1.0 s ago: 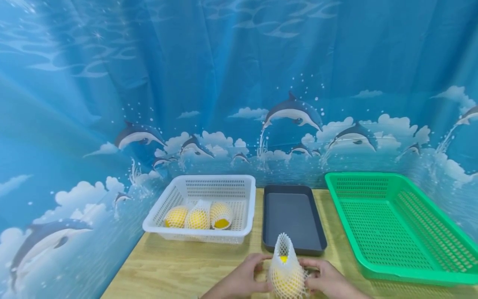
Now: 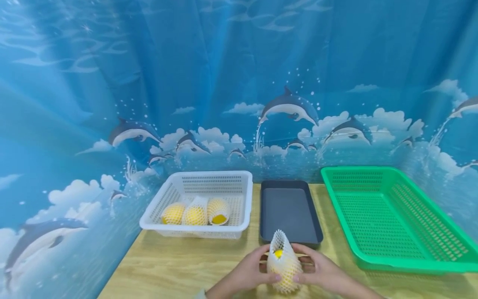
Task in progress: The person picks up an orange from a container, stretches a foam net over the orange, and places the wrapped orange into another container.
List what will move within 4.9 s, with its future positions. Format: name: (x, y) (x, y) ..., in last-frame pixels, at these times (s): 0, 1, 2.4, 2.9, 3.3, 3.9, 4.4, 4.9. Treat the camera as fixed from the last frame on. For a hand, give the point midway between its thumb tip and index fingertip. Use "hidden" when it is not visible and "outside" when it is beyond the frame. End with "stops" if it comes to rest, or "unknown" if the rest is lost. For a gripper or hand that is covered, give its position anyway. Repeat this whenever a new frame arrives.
orange in white foam net: (284, 267) (282, 267) (282, 259) (282, 254) stops
left hand: (279, 262) (280, 266) (278, 256) (275, 250) (273, 248) (271, 241) (267, 239) (266, 241)
right hand: (290, 257) (286, 260) (288, 254) (292, 243) stops

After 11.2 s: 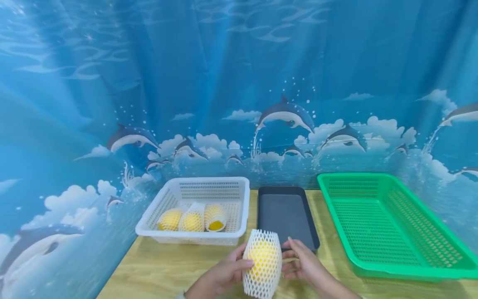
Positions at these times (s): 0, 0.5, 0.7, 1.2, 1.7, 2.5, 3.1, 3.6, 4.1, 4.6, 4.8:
orange in white foam net: (263, 262) (233, 236) (222, 225) (210, 197) (202, 182) (208, 169) (220, 172) (230, 178) (234, 191) (235, 199) (234, 200)
right hand: (285, 242) (269, 228) (259, 226) (240, 227) (233, 229) stops

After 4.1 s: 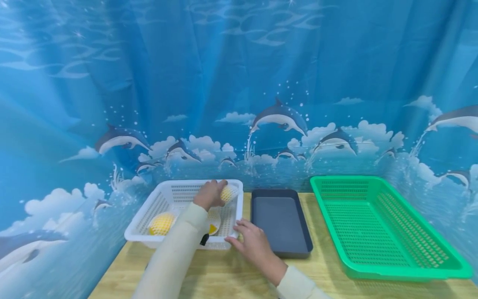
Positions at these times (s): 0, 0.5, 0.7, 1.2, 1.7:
orange in white foam net: (227, 194) (229, 201) stops

